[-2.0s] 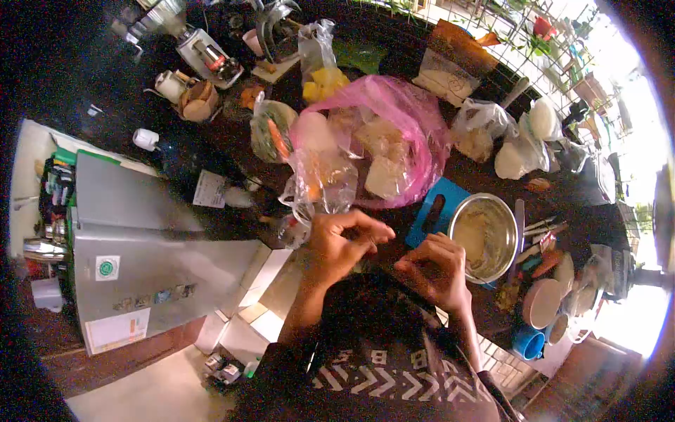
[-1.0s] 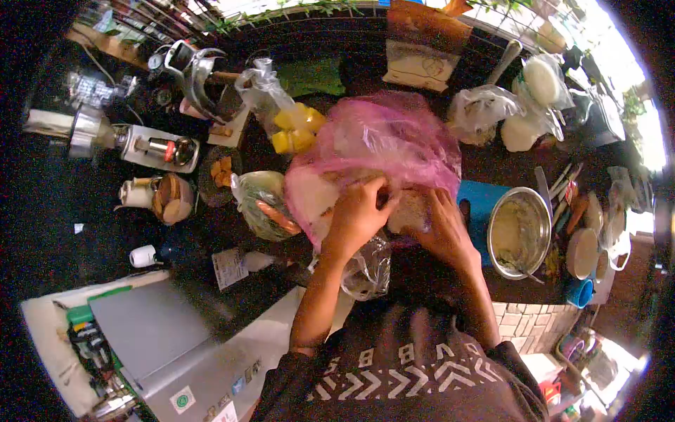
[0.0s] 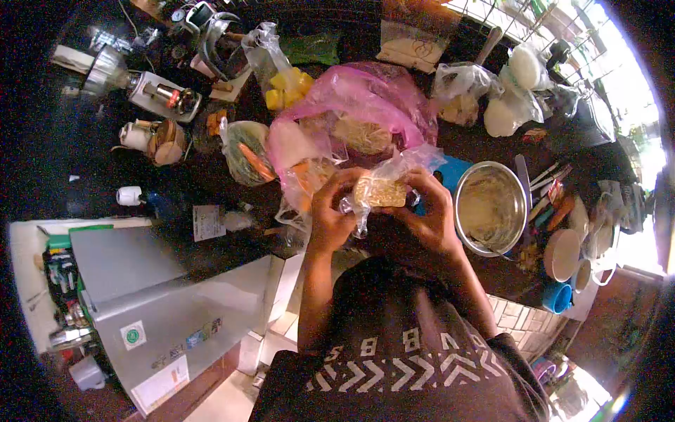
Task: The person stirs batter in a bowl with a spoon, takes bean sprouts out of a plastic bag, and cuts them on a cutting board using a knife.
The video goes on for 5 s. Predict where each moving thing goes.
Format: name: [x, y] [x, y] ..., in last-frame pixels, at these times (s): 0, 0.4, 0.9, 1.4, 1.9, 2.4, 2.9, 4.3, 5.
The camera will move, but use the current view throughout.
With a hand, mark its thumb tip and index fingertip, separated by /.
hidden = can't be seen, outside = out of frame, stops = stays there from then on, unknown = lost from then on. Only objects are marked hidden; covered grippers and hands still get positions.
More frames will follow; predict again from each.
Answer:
plastic-wrapped tempeh block: [380, 192] [384, 197] [386, 193] [383, 197] [380, 191] [376, 186] [345, 175] stops
clear bag of bean sprouts: [362, 135] [362, 135] [362, 135] [362, 135] [362, 135] [362, 135] [362, 135] [410, 210] [407, 232]
left hand: [366, 200]/[360, 172] [372, 205]/[362, 176] [375, 204]/[364, 175] [373, 206]/[361, 177] [378, 203]/[362, 177] [375, 190]/[366, 167] [343, 175]/[329, 156] [411, 210]/[392, 186] [418, 235]/[392, 212]
right hand: [392, 206]/[399, 180] [397, 212]/[404, 186] [395, 213]/[405, 187] [394, 215]/[401, 185] [403, 212]/[396, 186] [394, 222]/[398, 184] [396, 198]/[392, 172] [440, 182]/[428, 171] [429, 221]/[427, 205]

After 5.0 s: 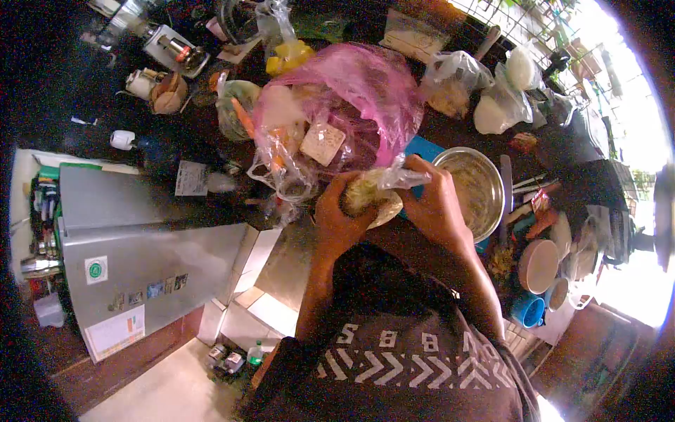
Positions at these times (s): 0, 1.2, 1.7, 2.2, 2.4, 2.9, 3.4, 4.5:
clear bag of bean sprouts: [371, 196] [395, 192] [389, 198] [388, 197] [386, 193] [387, 198] stops
left hand: [383, 202]/[360, 175] [405, 177]/[398, 168] [399, 190]/[393, 176] [393, 191]/[392, 183] [394, 190]/[392, 180] [370, 178]/[378, 173] [394, 193]/[392, 176] [389, 193]/[386, 179]
right hand: [393, 185]/[394, 169] [410, 192]/[409, 177] [409, 200]/[409, 182] [415, 199]/[407, 191] [413, 197]/[413, 189] [409, 194]/[414, 184] [405, 198]/[408, 184] [398, 195]/[404, 180]

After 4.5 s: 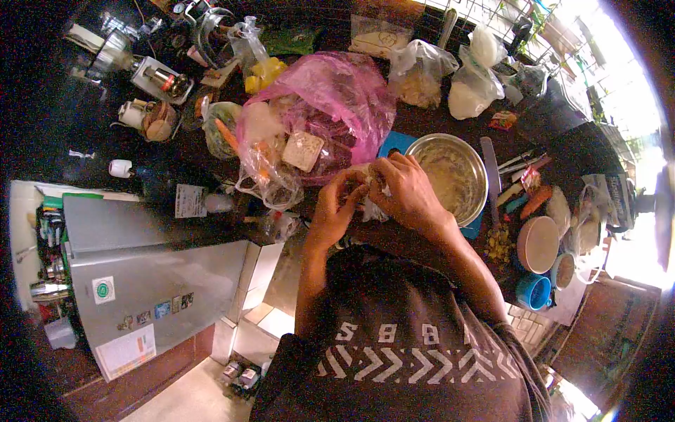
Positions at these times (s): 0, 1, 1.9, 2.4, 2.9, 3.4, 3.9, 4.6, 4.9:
clear bag of bean sprouts: [367, 192] [367, 194] [366, 189] [367, 194] [369, 192] [370, 192] [364, 188] [379, 194] [381, 194]
left hand: [364, 187]/[361, 175] [365, 185]/[367, 174] [353, 178]/[362, 185] [358, 185]/[360, 181] [363, 190]/[358, 180] [365, 196]/[363, 181] [360, 186]/[357, 177] [372, 176]/[371, 171] [374, 172]/[372, 171]
right hand: [374, 188]/[378, 173] [375, 184]/[376, 177] [377, 187]/[374, 172] [384, 184]/[377, 173] [382, 185]/[380, 177] [383, 183]/[380, 178] [380, 187]/[379, 175] [387, 178]/[383, 171] [391, 178]/[388, 170]

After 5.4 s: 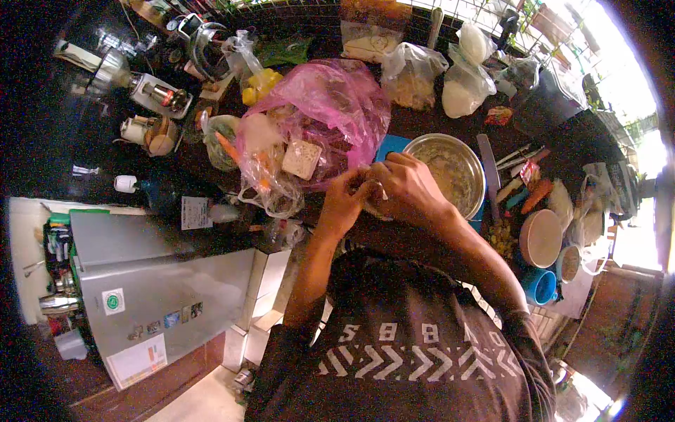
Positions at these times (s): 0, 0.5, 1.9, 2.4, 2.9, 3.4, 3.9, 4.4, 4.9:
clear bag of bean sprouts: [374, 200] [372, 200] [376, 198] [377, 196] [376, 197] [374, 198] [375, 195] [377, 193] [368, 173]
left hand: [374, 179]/[373, 178] [370, 182]/[367, 170] [373, 180]/[366, 175] [370, 179]/[365, 179] [370, 181]/[365, 179] [367, 179]/[363, 179] [365, 175]/[361, 170] [365, 178]/[363, 174] [341, 171]/[327, 161]
right hand: [377, 187]/[379, 175] [376, 194]/[374, 178] [385, 186]/[388, 177] [384, 190]/[389, 181] [383, 190]/[382, 185] [380, 195]/[384, 190] [385, 190]/[386, 185] [385, 150]/[380, 142] [391, 141]/[387, 132]

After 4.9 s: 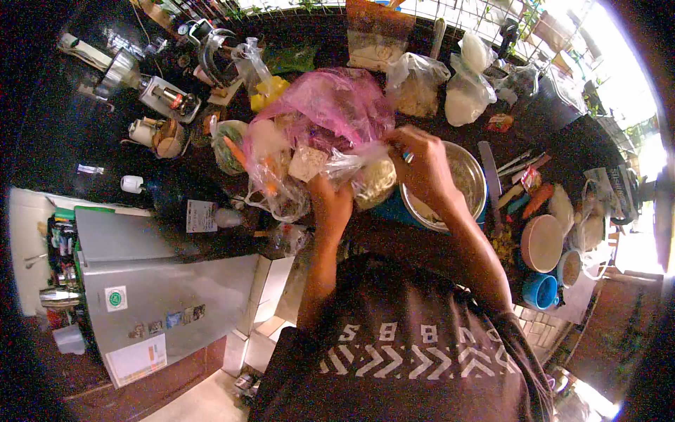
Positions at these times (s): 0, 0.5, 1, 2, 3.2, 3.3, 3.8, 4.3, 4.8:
clear bag of bean sprouts: [372, 178] [387, 146] [384, 143] [392, 140] [391, 138] [390, 138] [390, 136] [389, 135] [383, 136]
left hand: [346, 176]/[333, 166] [368, 132]/[373, 129] [370, 129]/[376, 124] [396, 150]/[388, 123] [381, 161]/[376, 126] [380, 163]/[375, 128] [391, 155]/[377, 125] [392, 148]/[379, 124] [386, 143]/[377, 130]
right hand: [395, 147]/[391, 139] [403, 128]/[402, 120] [399, 144]/[387, 130] [409, 142]/[406, 127] [405, 136]/[398, 120] [404, 134]/[397, 117] [406, 131]/[398, 117] [402, 131]/[400, 118] [396, 144]/[383, 130]

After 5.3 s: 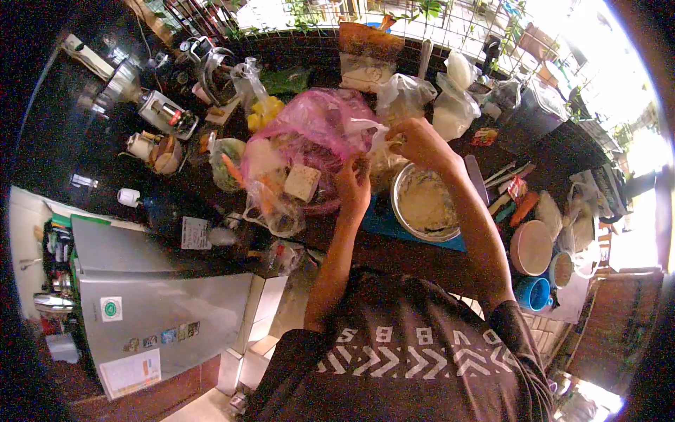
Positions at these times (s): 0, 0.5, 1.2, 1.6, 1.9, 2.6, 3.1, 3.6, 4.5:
handful of bean sprouts: hidden hidden hidden [391, 129] [393, 122] [439, 163] [446, 188] [437, 190] [430, 181]
left hand: [370, 160]/[362, 152] [396, 168]/[375, 141] [404, 163]/[381, 130] [402, 163]/[377, 131] [395, 160]/[370, 134] [368, 165]/[340, 143] [441, 185]/[436, 172] [440, 185]/[445, 183] [436, 184]/[440, 182]
right hand: [395, 152]/[390, 140] [396, 151]/[387, 143] [400, 143]/[390, 134] [398, 135]/[388, 126] [401, 129]/[388, 115] [445, 166]/[438, 153] [444, 193]/[442, 178] [450, 198]/[443, 180] [449, 200]/[440, 181]

